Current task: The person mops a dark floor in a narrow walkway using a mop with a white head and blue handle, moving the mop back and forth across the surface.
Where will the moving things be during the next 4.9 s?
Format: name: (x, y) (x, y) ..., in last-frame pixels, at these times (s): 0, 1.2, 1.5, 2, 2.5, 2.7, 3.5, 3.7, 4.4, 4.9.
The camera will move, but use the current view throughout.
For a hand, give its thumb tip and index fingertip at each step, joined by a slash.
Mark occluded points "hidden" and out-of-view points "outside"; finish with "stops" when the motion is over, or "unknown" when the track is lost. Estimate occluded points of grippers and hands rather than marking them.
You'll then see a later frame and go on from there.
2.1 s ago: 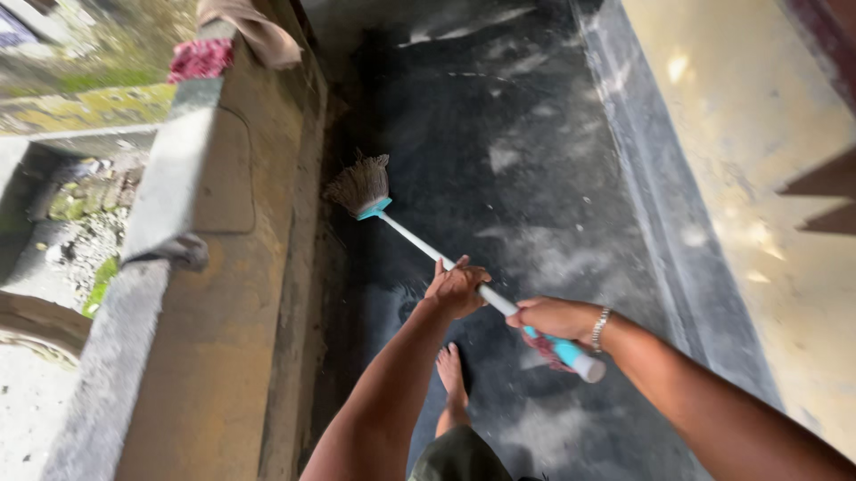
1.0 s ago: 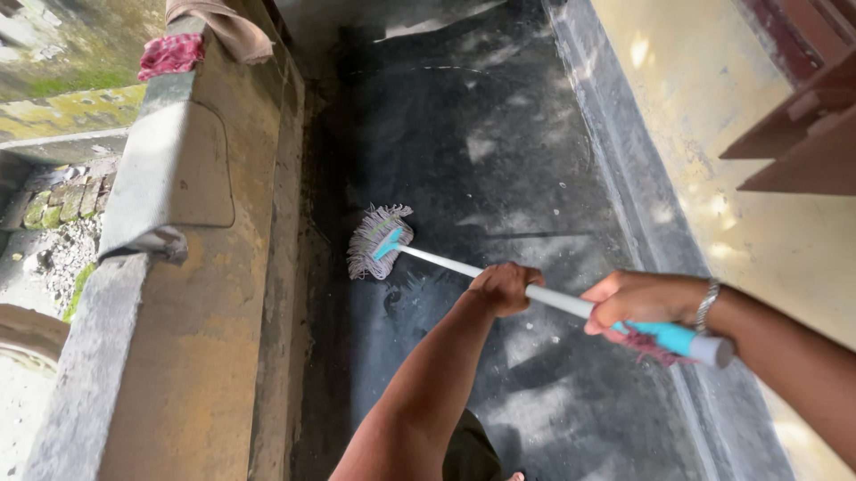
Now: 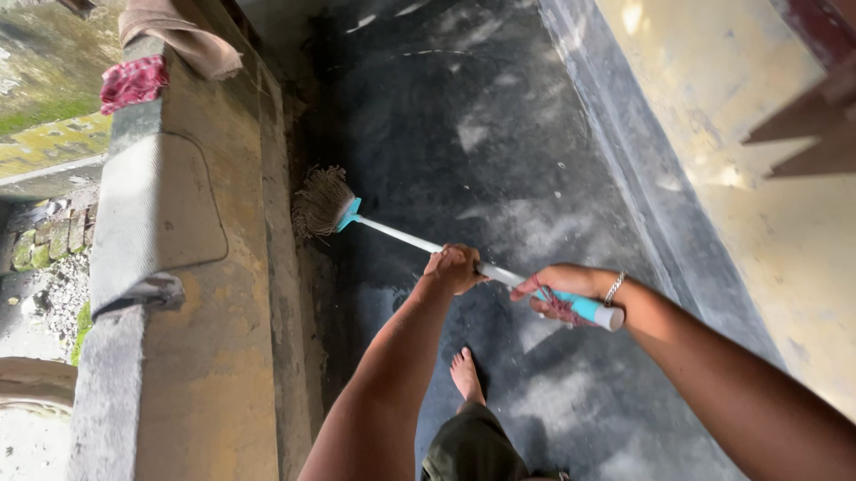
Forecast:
string mop with white and blue handle: (417, 242) outside outside (457, 345) (373, 220) (366, 175) (440, 247) (504, 305) (555, 374) (473, 219)
left hand: (490, 280)/(473, 267) outside outside (515, 404)/(516, 372) (399, 277)/(402, 243) (389, 238)/(383, 208) (482, 298)/(489, 264) (554, 348)/(567, 322) (611, 434)/(596, 413) (499, 280)/(507, 258)
right hand: (523, 290)/(517, 304) outside outside (522, 418)/(531, 435) (396, 260)/(407, 278) (389, 208)/(393, 222) (502, 341)/(516, 358) (592, 425)/(598, 441) outside (497, 313)/(506, 323)

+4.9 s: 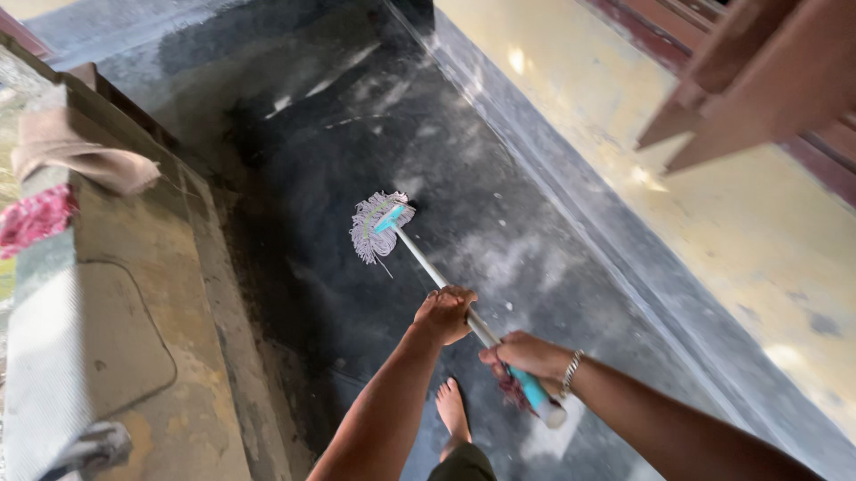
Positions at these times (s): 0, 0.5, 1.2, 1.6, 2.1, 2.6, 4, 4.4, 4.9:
string mop with white and blue handle: (431, 270) (376, 168) (481, 252) (645, 366) (601, 380) (494, 267) (592, 269) (746, 429) (670, 373)
left hand: (473, 320)/(473, 296) (397, 252)/(391, 224) (521, 307)/(520, 256) (723, 427)/(712, 403) (652, 422)/(656, 411) (506, 326)/(511, 284) (655, 334)/(625, 279) outside (675, 446)/(677, 431)
right hand: (481, 357)/(492, 365) (404, 202)/(408, 217) (567, 306)/(554, 316) outside outside (522, 334)/(519, 350) (665, 354)/(652, 355) outside outside

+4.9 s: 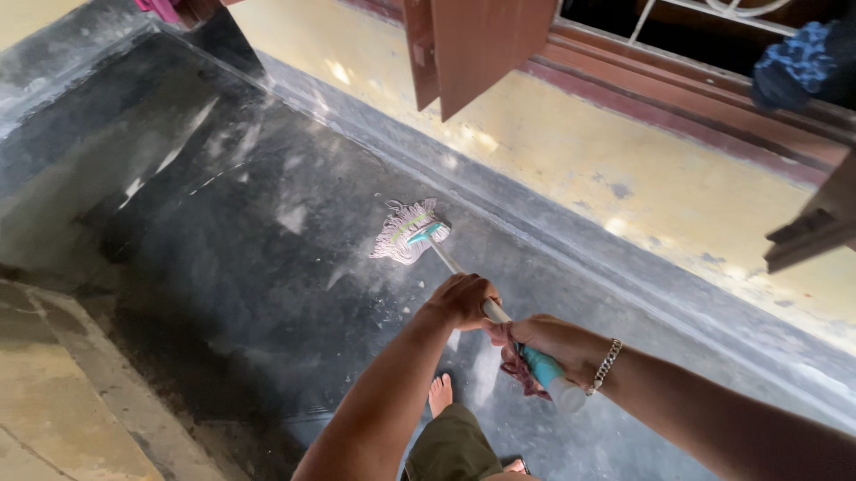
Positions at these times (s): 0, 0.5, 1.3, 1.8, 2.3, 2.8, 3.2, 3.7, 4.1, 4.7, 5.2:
string mop with white and blue handle: (453, 269) (381, 187) (315, 128) (390, 191) (509, 250) (453, 239) (348, 208) (332, 188) (423, 253) (478, 352) (526, 431)
left hand: (492, 323)/(492, 312) (423, 243)/(419, 229) (332, 201)/(321, 169) (444, 240)/(436, 201) (613, 263)/(599, 259) (520, 273)/(524, 266) (402, 254)/(398, 251) (390, 226)/(378, 223) (496, 280)/(471, 282) (552, 387)/(538, 376) (602, 469)/(592, 456)
right hand: (490, 330)/(509, 353) (422, 268)/(425, 277) (346, 178)/(351, 183) (456, 230)/(468, 237) (684, 247)/(722, 275) (554, 279)/(569, 291) (402, 272)/(412, 277) (383, 234)/(385, 241) (507, 299)/(502, 307) (570, 407)/(562, 367) outside

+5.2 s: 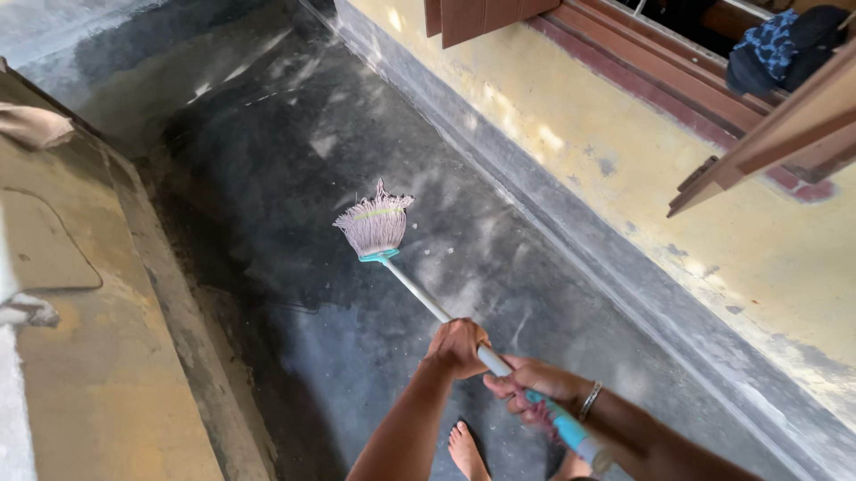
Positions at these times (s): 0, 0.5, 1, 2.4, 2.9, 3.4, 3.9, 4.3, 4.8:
string mop with white and blue handle: (431, 305) (532, 367) (559, 390) (301, 267) (264, 270) (335, 299) (445, 339) (505, 348) (391, 357)
left hand: (488, 360)/(485, 351) (636, 425)/(621, 403) (647, 422)/(641, 409) (358, 282)/(354, 275) (332, 326)/(287, 302) (403, 333)/(383, 299) (538, 326)/(520, 316) (583, 330)/(572, 322) (450, 366)/(443, 359)
right hand: (491, 379)/(483, 371) outside/(671, 439) outside/(714, 461) (370, 301)/(374, 289) (304, 300)/(311, 292) (419, 329)/(398, 308) (601, 337)/(555, 317) (697, 347)/(637, 319) (504, 410)/(467, 362)

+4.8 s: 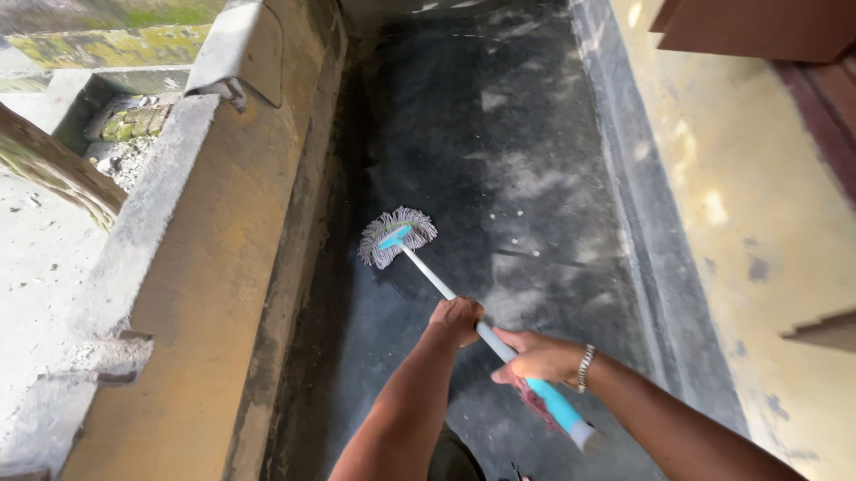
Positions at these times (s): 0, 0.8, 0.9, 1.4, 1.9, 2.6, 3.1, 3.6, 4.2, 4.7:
string mop with white and blue handle: (439, 285) (352, 164) (352, 167) (409, 232) (473, 336) (427, 402) (392, 344) (451, 465) outside outside
left hand: (477, 330)/(476, 322) (356, 248)/(349, 213) (361, 244)/(354, 205) (472, 286)/(468, 263) (556, 378)/(543, 358) (486, 458)/(494, 448) (414, 424)/(420, 370) outside/(494, 450) outside outside
right hand: (497, 377)/(494, 329) (361, 206)/(377, 191) (361, 209)/(375, 198) (483, 292)/(477, 264) (606, 431)/(581, 384) outside (417, 422)/(434, 415) outside outside outside

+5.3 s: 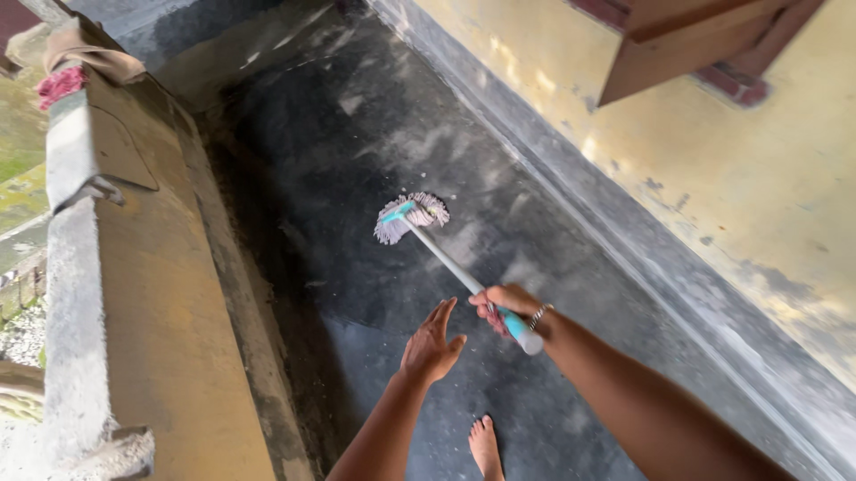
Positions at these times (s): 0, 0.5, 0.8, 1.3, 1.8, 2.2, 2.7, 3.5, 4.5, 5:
string mop with white and blue handle: (444, 258) (436, 237) (485, 259) (651, 369) (621, 357) (524, 265) (461, 166) (564, 206) (632, 275) (548, 162)
left hand: (462, 340)/(450, 298) (447, 301)/(436, 264) (516, 311)/(507, 261) (723, 426)/(714, 420) (667, 402)/(651, 405) (572, 306)/(559, 302) (467, 258)/(459, 218) (594, 280)/(588, 231) (672, 336)/(669, 333) (560, 232)/(569, 199)
right hand: (469, 302)/(483, 311) (475, 276)/(473, 279) (557, 327)/(547, 329) outside outside (625, 368)/(603, 364) (483, 211)/(483, 215) (620, 270)/(636, 280) (755, 388)/(747, 407) (577, 229)/(584, 241)

